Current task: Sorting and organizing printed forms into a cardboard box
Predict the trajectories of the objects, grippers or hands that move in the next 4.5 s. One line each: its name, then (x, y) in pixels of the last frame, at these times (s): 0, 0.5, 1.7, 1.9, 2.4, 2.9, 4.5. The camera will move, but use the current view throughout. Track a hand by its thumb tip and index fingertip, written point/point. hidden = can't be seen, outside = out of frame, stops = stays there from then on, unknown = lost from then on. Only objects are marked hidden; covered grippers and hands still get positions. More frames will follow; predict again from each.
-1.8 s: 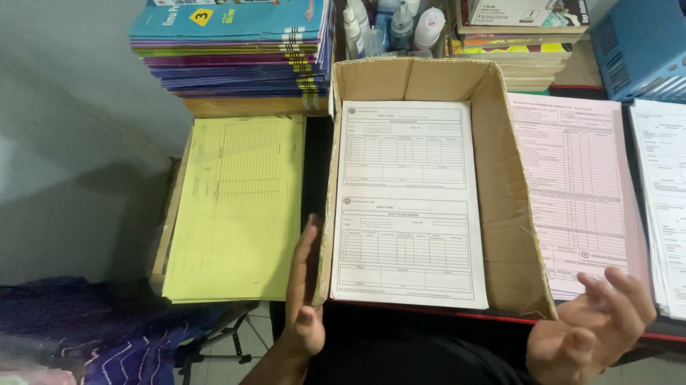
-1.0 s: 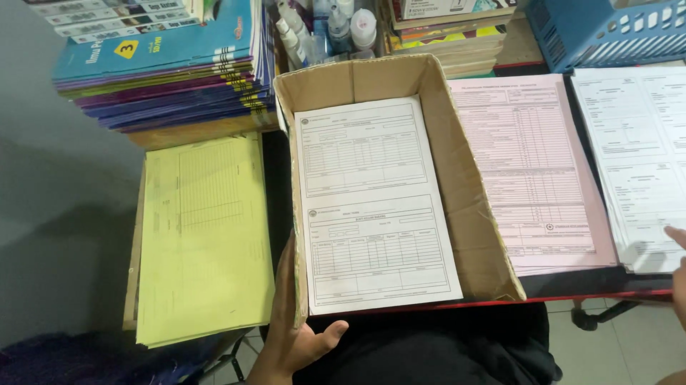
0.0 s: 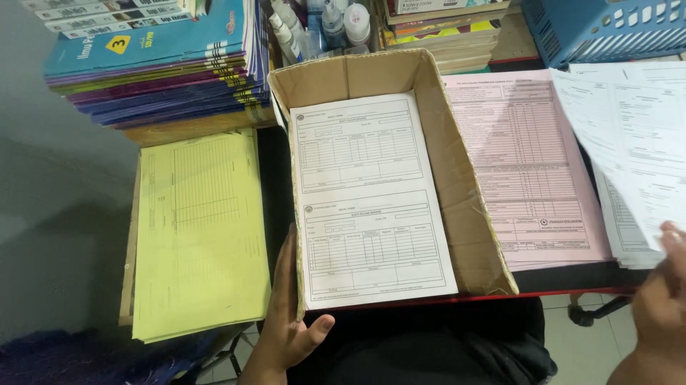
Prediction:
white sheet with four forms: (638, 150) (505, 166) (505, 162) (505, 162) (499, 168) (507, 163) (452, 164)
pink printed form: (520, 169) (520, 169) (520, 169) (520, 169) (558, 147) (555, 137) (476, 242)
yellow form with small table: (202, 230) (202, 230) (202, 230) (202, 230) (196, 229) (200, 227) (352, 180)
left hand: (330, 318)/(292, 231) (329, 321)/(290, 235) (265, 354)/(228, 305) (244, 338)/(218, 294) (218, 328)/(224, 302) (217, 330)/(221, 310) (405, 275)/(411, 256)
right hand: (671, 263)/(665, 232) (511, 248)/(503, 252) (504, 290)/(482, 251) (501, 287)/(497, 262) (519, 265)/(510, 255) (520, 261)/(513, 259) (506, 294)/(522, 296)

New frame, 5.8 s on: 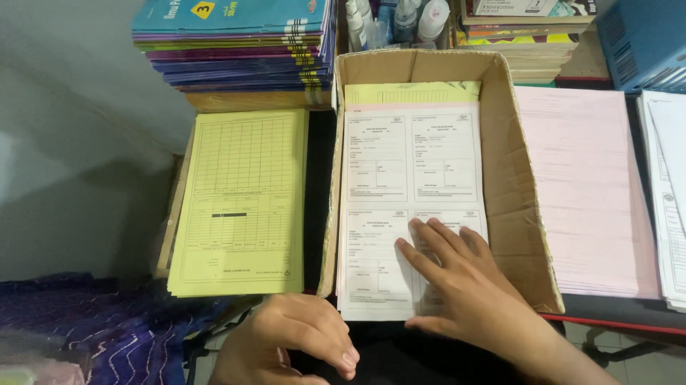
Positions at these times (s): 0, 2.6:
white sheet with four forms: (412, 209) (408, 194)
left hand: outside/(349, 366) (347, 289)/(350, 266)
right hand: (404, 326)/(398, 241) (649, 297)/(625, 264)

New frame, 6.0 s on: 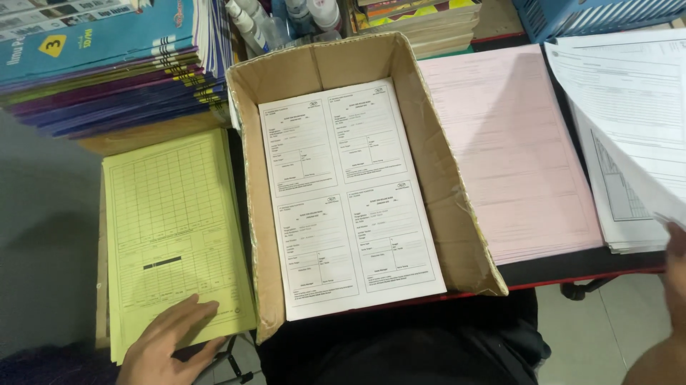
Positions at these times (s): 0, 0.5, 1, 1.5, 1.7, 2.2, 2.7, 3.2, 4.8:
yellow form with black bar: (174, 241) (172, 242) (172, 239) (163, 243) (170, 240) (172, 237) (124, 238) (280, 238) (335, 336)
white sheet with two tables: (638, 123) (524, 145) (526, 154) (518, 148) (513, 145) (510, 146) (513, 149) (513, 146) (511, 152)
pink sheet with faint print: (509, 155) (509, 155) (509, 155) (507, 207) (515, 196) (498, 214) (509, 208) (510, 204) (499, 207)
left hand: (220, 343)/(216, 304) (213, 337)/(210, 311) (212, 328)/(207, 297) (207, 328)/(200, 310) (208, 328)/(204, 305) (200, 324)/(182, 301) (128, 304)/(120, 301) (370, 363)/(377, 354) outside
right hand: (670, 247)/(675, 225) (540, 246)/(516, 247) (511, 272)/(512, 264) (553, 234)/(538, 241) (534, 218)/(536, 246) (507, 224)/(512, 221) (504, 225)/(512, 248) (505, 224)/(509, 237) (500, 229)/(507, 242)

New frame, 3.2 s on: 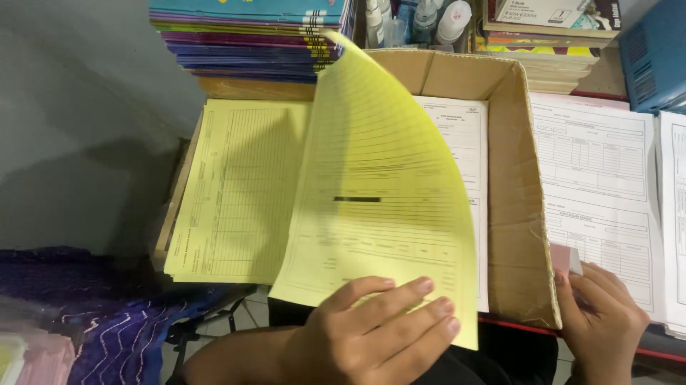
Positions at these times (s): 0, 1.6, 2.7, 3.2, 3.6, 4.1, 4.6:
yellow form with black bar: (381, 203) (402, 302) (427, 199) (414, 196) (417, 198) (351, 270) hidden
white sheet with two tables: (593, 198) (586, 201) (580, 201) (578, 170) (595, 234) (426, 191) (415, 195)
pink sheet with faint print: (560, 258) (552, 259) (546, 280) (601, 234) (570, 181) (370, 251) hidden
left hand: (447, 331)/(452, 327) outside (339, 142)/(406, 98) (401, 324)/(419, 299) (421, 318)/(415, 268) (290, 364)/(303, 354) (274, 278)/(292, 260)
right hand: (563, 270)/(562, 284) (557, 272)/(559, 287) (549, 283)/(549, 285) (624, 275)/(618, 288) (650, 350)/(626, 324) (405, 291)/(396, 274) (407, 305)/(394, 243)

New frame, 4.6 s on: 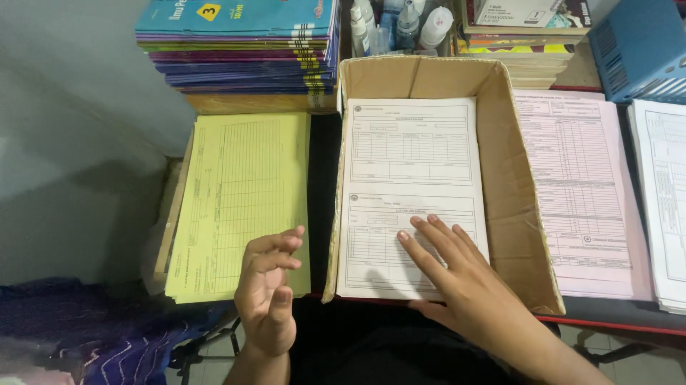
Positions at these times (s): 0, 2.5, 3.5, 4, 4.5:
yellow form with long table: (241, 203) (255, 197) (252, 199) (254, 186) (260, 192)
white form with bordered table: (662, 198) outside (569, 183) (572, 190) (571, 194)
pink printed form: (579, 190) (579, 190) (579, 190) (607, 179) (626, 179)
left hand: (284, 287)/(299, 268) (257, 292)/(264, 285) (261, 287)/(269, 265) (217, 259)/(216, 251) (217, 253)/(217, 248)
right hand: (414, 303)/(397, 243) (673, 295)/(669, 322) (541, 311)/(550, 297) (550, 314)/(551, 291) (564, 287)/(562, 284)

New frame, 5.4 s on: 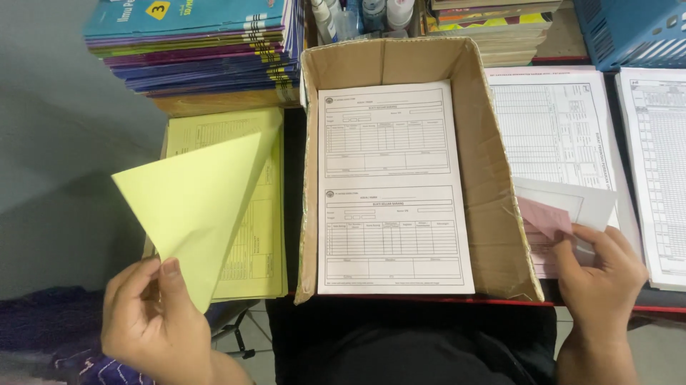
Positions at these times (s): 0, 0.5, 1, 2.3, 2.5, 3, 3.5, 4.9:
yellow form with long table: (198, 209) (357, 231) (387, 215) (319, 257) (319, 257) (319, 257) hidden hidden
white form with bordered table: (552, 160) (547, 153) (551, 158) (408, 185) (398, 184) (393, 197) (389, 184) (389, 184)
pink printed form: (544, 217) (535, 240) (527, 235) (309, 262) (300, 268) hidden hidden hidden
left hand: (169, 261)/(162, 262) (417, 335)/(416, 334) (417, 312)/(407, 317) outside (257, 367)/(268, 364) (245, 282)/(253, 296) (263, 274)/(271, 286) (242, 263)/(241, 272)
right hand: (569, 238)/(569, 228) (556, 240)/(543, 222) (550, 242)/(537, 223) (394, 278)/(379, 261) (388, 285)/(369, 264) (385, 345)/(348, 325) (394, 311)/(377, 276) outside

